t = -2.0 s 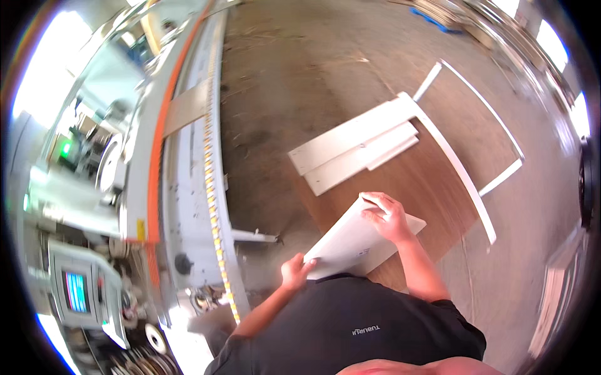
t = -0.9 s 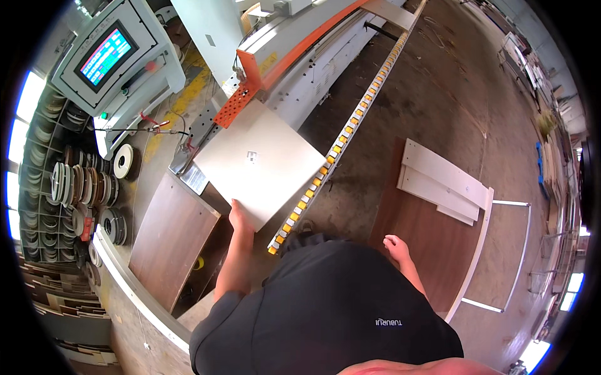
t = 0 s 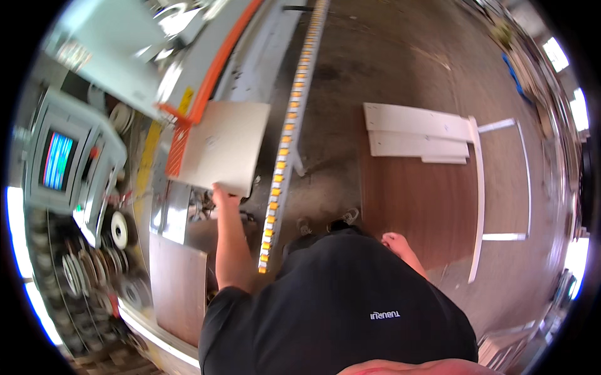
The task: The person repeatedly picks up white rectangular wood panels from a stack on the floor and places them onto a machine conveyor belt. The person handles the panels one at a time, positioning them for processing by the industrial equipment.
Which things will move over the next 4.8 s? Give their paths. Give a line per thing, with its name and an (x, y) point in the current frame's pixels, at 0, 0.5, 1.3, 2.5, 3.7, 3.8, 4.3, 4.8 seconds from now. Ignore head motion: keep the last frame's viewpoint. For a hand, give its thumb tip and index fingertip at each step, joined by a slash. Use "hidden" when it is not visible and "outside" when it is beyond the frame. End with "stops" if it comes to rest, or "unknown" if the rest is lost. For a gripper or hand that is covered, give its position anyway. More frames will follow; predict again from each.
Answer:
square white wood panel: (222, 146) (214, 105) (214, 105) (214, 105) hidden hidden hidden hidden
long white panel with drilled holes: (420, 122) (420, 122) (420, 122) (417, 136) (329, 208) (327, 208) (322, 206) (321, 207)
left hand: (213, 182)/(222, 179) (310, 167)/(310, 167) (356, 132)/(351, 133) (331, 166)/(328, 166) (278, 207)/(265, 190) (323, 223)/(320, 200) (207, 180)/(195, 174) (207, 206)/(200, 198)
right hand: (384, 237)/(382, 239) (391, 238)/(389, 243) (376, 262)/(372, 266) (404, 191)/(400, 194) (437, 214)/(428, 214) (435, 218)/(425, 220) (434, 227)/(424, 229) (431, 235)/(421, 236)

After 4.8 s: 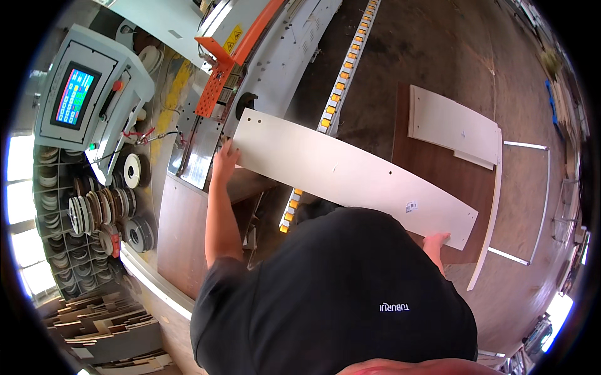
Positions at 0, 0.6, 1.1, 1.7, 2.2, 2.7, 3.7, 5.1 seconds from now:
left hand: (238, 151)/(232, 142) (338, 182)/(336, 158) (323, 166)/(326, 153) (319, 144)/(318, 146) (321, 145)/(318, 146) (321, 149)/(318, 150) (320, 150)/(318, 150) (331, 193)/(329, 192)
right hand: (450, 232)/(439, 231) (446, 219)/(436, 217) (444, 221)/(432, 220) unknown

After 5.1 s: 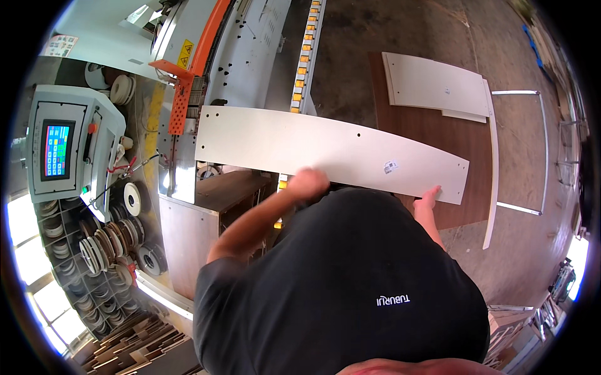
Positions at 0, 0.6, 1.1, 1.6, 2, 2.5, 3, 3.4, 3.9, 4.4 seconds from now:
long white panel with drilled holes: (333, 152) (332, 147) (330, 147) (304, 134) (298, 130) (313, 95) (369, 55) stops
left hand: (317, 180)/(315, 179) (350, 181)/(349, 164) (226, 165)/(206, 167) (240, 142)/(223, 151) (232, 138)/(215, 143) (238, 103)/(220, 109) (317, 120)/(320, 125) (350, 125)/(349, 132) (377, 109)/(370, 109) (387, 94)/(379, 92)
right hand: (441, 185)/(428, 190) (444, 180)/(432, 184) (440, 183)/(429, 179) (417, 169)/(407, 173) (404, 167)/(397, 173) (413, 130)/(409, 132) (404, 137)/(403, 139) (407, 188)/(407, 190) (392, 221)/(389, 225) (387, 217)/(384, 222)

